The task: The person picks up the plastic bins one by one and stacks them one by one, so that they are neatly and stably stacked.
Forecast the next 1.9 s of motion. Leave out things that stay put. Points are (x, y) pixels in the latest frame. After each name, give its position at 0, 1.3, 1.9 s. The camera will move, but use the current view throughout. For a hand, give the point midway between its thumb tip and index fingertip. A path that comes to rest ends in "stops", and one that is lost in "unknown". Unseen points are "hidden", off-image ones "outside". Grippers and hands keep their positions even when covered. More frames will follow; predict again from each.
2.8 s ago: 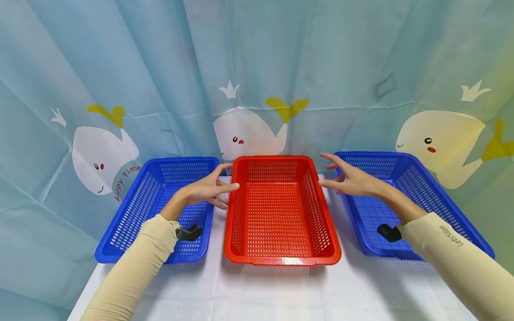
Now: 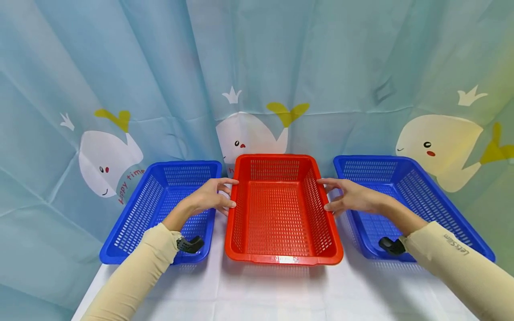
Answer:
red plastic basket: (279, 210) (281, 197) (268, 190)
left hand: (247, 194) (244, 179) (229, 173)
right hand: (331, 194) (337, 179) (324, 171)

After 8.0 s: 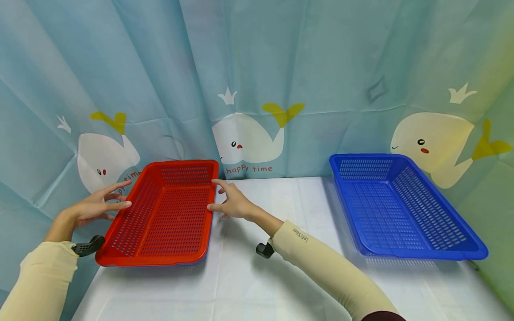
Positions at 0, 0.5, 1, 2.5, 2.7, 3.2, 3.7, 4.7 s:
red plastic basket: (169, 214) (169, 214) (169, 213) (184, 215) (191, 216) (206, 215) (226, 214) (271, 211)
blue plastic basket: (169, 218) (169, 218) (169, 217) (184, 219) (191, 219) (206, 218) (226, 217) (271, 215)
left hand: (139, 194) (140, 195) (140, 199) (155, 201) (161, 201) (176, 200) (195, 199) (239, 195)
right hand: (219, 193) (218, 194) (218, 198) (234, 200) (241, 200) (257, 199) (277, 199) (322, 197)

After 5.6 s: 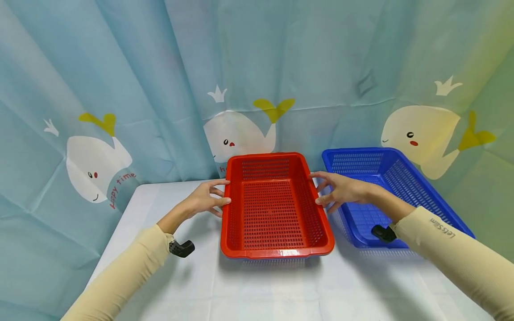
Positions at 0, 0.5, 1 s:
left hand: (240, 191) (244, 172) (276, 151)
right hand: (322, 189) (331, 170) (360, 143)

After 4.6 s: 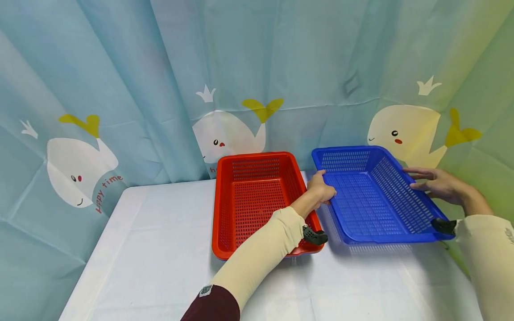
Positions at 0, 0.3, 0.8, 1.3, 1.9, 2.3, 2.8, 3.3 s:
blue plastic basket: (370, 194) (370, 194) (371, 195) (375, 192) (378, 177) (382, 168) (384, 166) (388, 168)
left hand: (340, 182) (340, 182) (339, 182) (342, 178) (344, 160) (345, 152) stops
right hand: (412, 177) (413, 178) (415, 179) (421, 176) (433, 160) (440, 148) (437, 147) (435, 147)

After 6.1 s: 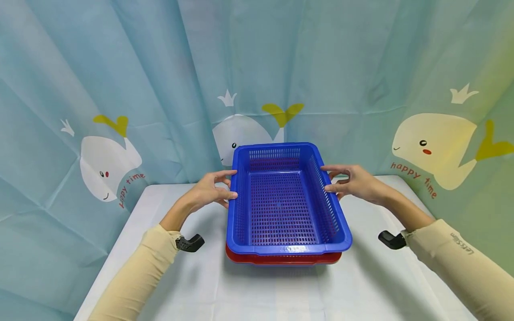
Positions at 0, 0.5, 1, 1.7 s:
right hand: (333, 179) (329, 185) stops

